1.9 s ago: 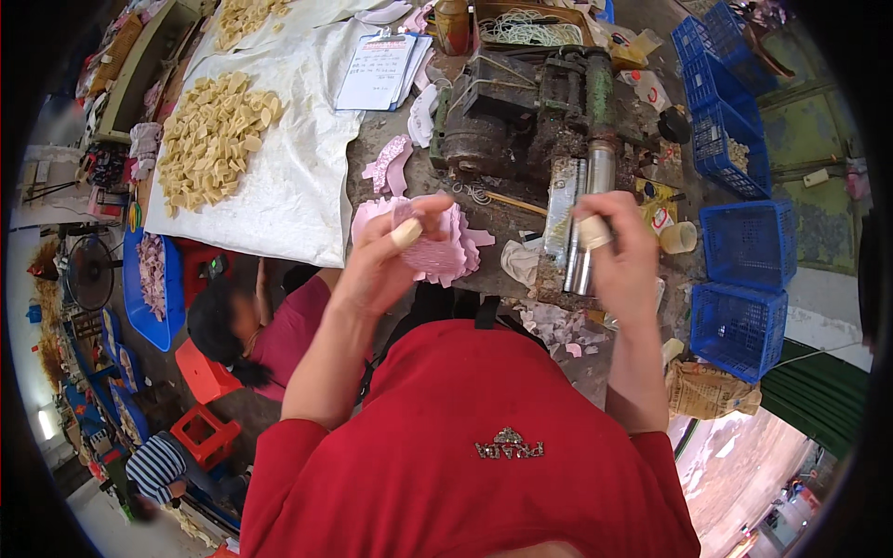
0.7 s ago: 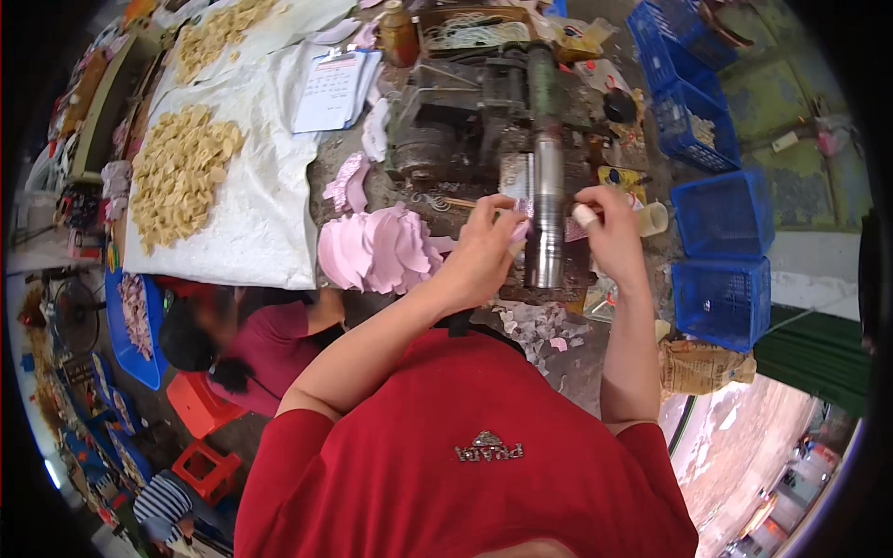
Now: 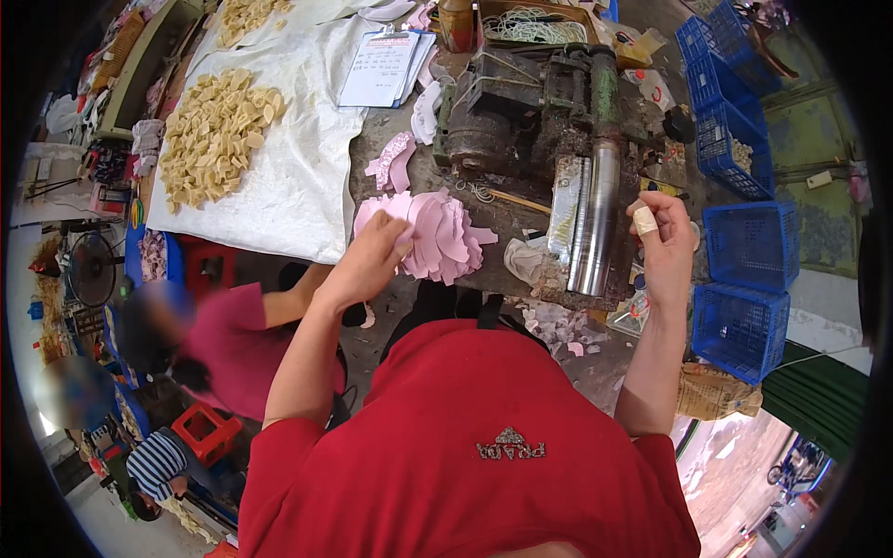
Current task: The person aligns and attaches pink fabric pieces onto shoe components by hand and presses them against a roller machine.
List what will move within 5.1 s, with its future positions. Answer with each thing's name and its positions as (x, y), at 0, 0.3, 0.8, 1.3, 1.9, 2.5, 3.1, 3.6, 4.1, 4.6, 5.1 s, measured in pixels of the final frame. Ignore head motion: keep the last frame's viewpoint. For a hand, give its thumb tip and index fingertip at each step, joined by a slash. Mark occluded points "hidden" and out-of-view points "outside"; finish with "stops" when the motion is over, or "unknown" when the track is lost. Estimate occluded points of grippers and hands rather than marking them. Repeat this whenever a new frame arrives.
pink glitter fabric piece: hidden (482, 223) (501, 198) (579, 196) (564, 217) (385, 225) hidden hidden hidden hidden hidden
pink glitter fabric piece: hidden hidden hidden hidden hidden hidden (489, 194) (508, 194) (523, 191) (534, 198) (555, 203)
left hand: (405, 248)/(410, 238) (470, 202)/(507, 199) (511, 203)/(542, 189) (536, 206)/(526, 191) (556, 228)/(551, 209) (380, 246)/(383, 235) (513, 203)/(550, 191) (533, 203)/(556, 182) (544, 203)/(568, 189) (557, 206)/(567, 185) (591, 216)/(576, 183)
right hand: (635, 212)/(636, 199) (517, 243)/(524, 215) (526, 232)/(537, 221) (606, 223)/(613, 205) (615, 235)/(613, 228) (642, 217)/(647, 199) (511, 231)/(521, 209) (534, 237)/(542, 216) (539, 236)/(549, 217) (547, 233)/(560, 224) (568, 237)/(571, 224)

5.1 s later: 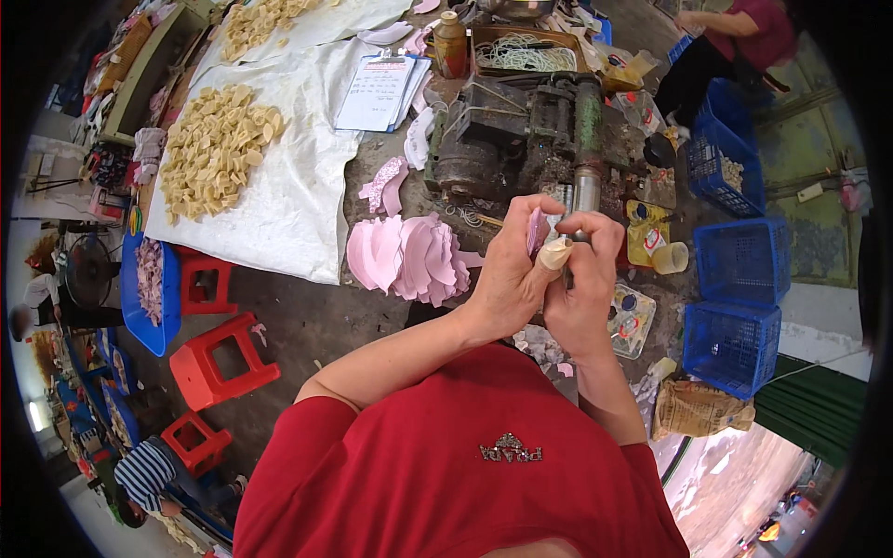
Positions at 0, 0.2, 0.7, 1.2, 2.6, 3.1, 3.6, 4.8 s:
pink glitter fabric piece: (536, 230) (546, 230) (544, 227) (528, 217) (622, 244) (516, 236) (373, 239) hidden
left hand: (569, 243)/(556, 211) (567, 240)/(554, 209) (563, 238)/(554, 213) (538, 220)/(539, 201) (506, 231)/(503, 220) (480, 220)/(477, 214) (394, 257)/(393, 248) (532, 240)/(528, 228)
right hand: (549, 262)/(550, 250) (548, 255)/(552, 248) (542, 258)/(553, 254) (535, 259)/(549, 249) (648, 261)/(644, 250) (628, 242)/(630, 228) (624, 230)/(628, 214) (614, 246)/(613, 234)

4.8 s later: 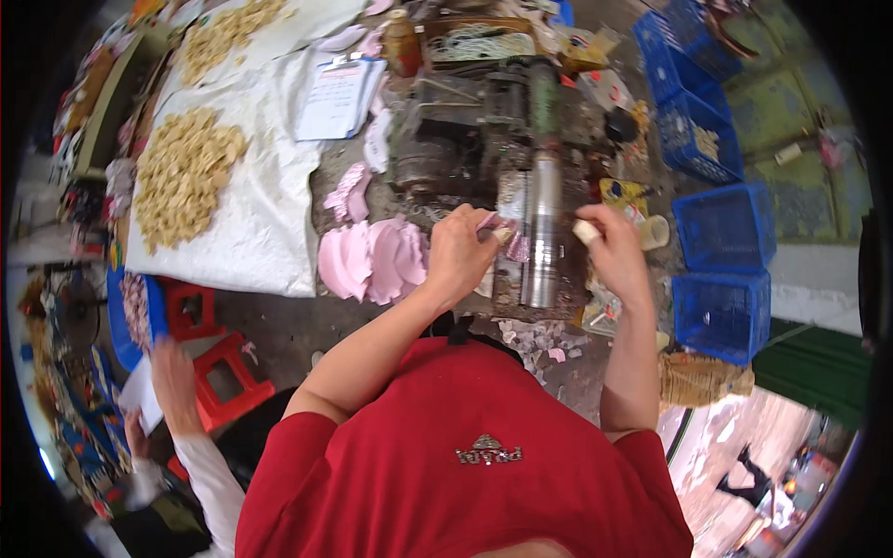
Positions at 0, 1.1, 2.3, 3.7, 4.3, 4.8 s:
pink glitter fabric piece: hidden (429, 219) (482, 227) hidden hidden hidden
pink glitter fabric piece: hidden hidden hidden (445, 265) (474, 253) (483, 255)
left hand: (498, 231)/(494, 220) (439, 220)/(485, 207) (447, 218)/(441, 214) (414, 229)/(459, 225) (464, 275)/(472, 222) (464, 278)/(480, 222)
right hand: (586, 229)/(583, 216) (460, 251)/(462, 223) (597, 222)/(599, 211) (486, 300)/(481, 291) (474, 272)/(476, 256) (487, 269)/(482, 259)

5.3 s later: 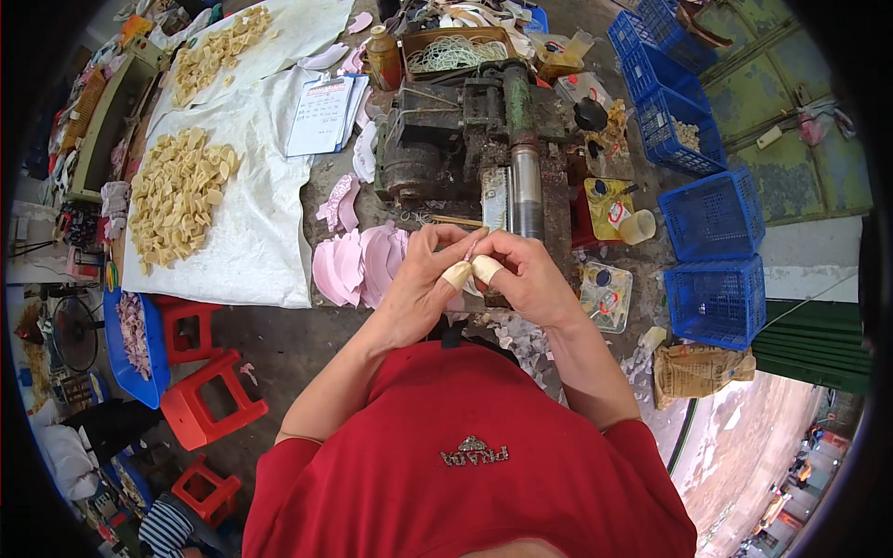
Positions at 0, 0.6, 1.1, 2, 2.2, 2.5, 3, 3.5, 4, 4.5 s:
pink glitter fabric piece: (472, 254) (453, 256) (447, 243) (573, 244) (561, 211) (505, 225) (341, 257) hidden hidden hidden
pink patterned curved fabric piece: (333, 199) (333, 199) (333, 199) (333, 199) (333, 199) (333, 199) (333, 199) (333, 199) (352, 192) (317, 167)
left hand: (462, 272)/(482, 235) (448, 248)/(461, 237) (422, 203)/(441, 216) (536, 292)/(556, 269) (475, 248)/(482, 226) (489, 237)/(487, 219) (333, 247)/(331, 244) (335, 236)/(334, 224) (348, 205)/(340, 193) (334, 173)/(335, 174)
right hand: (476, 262)/(469, 266) (468, 271)/(465, 263) (563, 315)/(563, 293) (563, 225)/(548, 223) (573, 216)/(570, 214) (559, 221)/(554, 215) (574, 213)/(570, 203) (485, 247)/(485, 240) (499, 216)/(485, 283) (423, 196)/(421, 181)

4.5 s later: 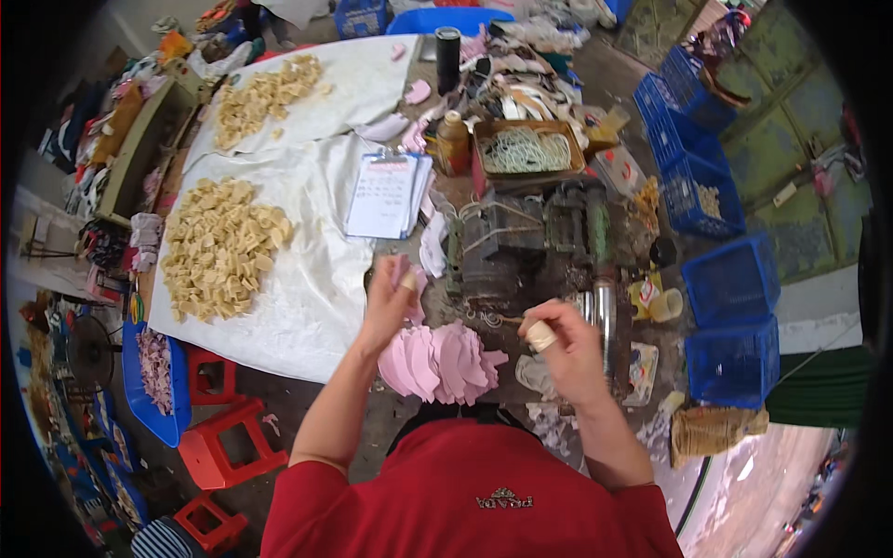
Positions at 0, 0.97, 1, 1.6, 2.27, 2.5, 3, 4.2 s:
pink patterned curved fabric piece: (399, 271) (577, 348) (607, 340) (569, 343) (410, 353) hidden hidden hidden
pink glitter fabric piece: hidden hidden hidden hidden hidden (481, 340) (587, 342) (402, 355)
left hand: (413, 276)/(412, 275) (560, 348)/(553, 332) (552, 342)/(542, 330) (563, 340)/(555, 325) (415, 371)/(410, 352) (489, 350)/(508, 336) (593, 351)/(587, 331) (396, 370)/(400, 362)
right hand: (528, 332)/(527, 318) (585, 362)/(593, 358) (606, 353)/(612, 350) (613, 330)/(611, 318) (634, 322)/(635, 309) (584, 353)/(586, 337) (586, 361)/(591, 352) (633, 322)/(634, 311)

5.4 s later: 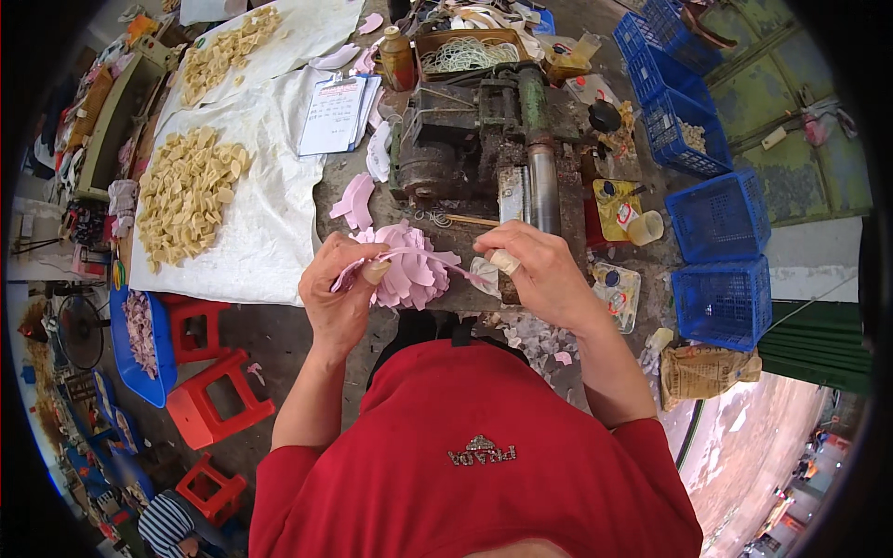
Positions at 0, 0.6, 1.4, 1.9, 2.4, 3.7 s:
long pink glitter fabric strip: (412, 257) (462, 250) (504, 219) (532, 256) (519, 239) (522, 266)
small pink scrap: hidden hidden (628, 320) (654, 305) (584, 308) hidden
left hand: (386, 262)/(383, 249) (437, 247)/(433, 242) (474, 225)/(472, 214) (521, 261)/(530, 247) (499, 251)/(506, 236) (526, 278)/(528, 259)
right hand: (506, 258)/(485, 240) (542, 270)/(528, 258) (629, 322)/(627, 306) (662, 310)/(666, 290) (614, 308)/(613, 293) (561, 273)/(556, 262)

